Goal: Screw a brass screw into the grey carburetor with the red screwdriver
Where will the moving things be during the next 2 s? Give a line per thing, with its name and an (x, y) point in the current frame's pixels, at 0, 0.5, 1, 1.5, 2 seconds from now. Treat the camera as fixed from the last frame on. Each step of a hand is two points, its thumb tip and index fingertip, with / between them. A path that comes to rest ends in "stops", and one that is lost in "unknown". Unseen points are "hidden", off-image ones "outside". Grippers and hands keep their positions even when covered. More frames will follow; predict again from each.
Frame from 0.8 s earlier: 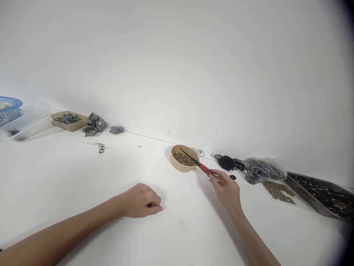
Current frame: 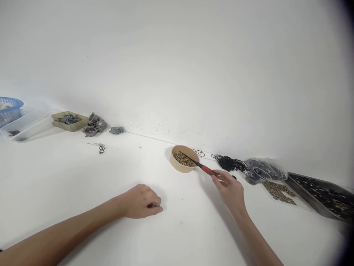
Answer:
right hand: (213, 175)/(214, 172) (222, 172)/(222, 168) (219, 168)/(219, 163) (218, 171)/(220, 167) (220, 171)/(221, 167)

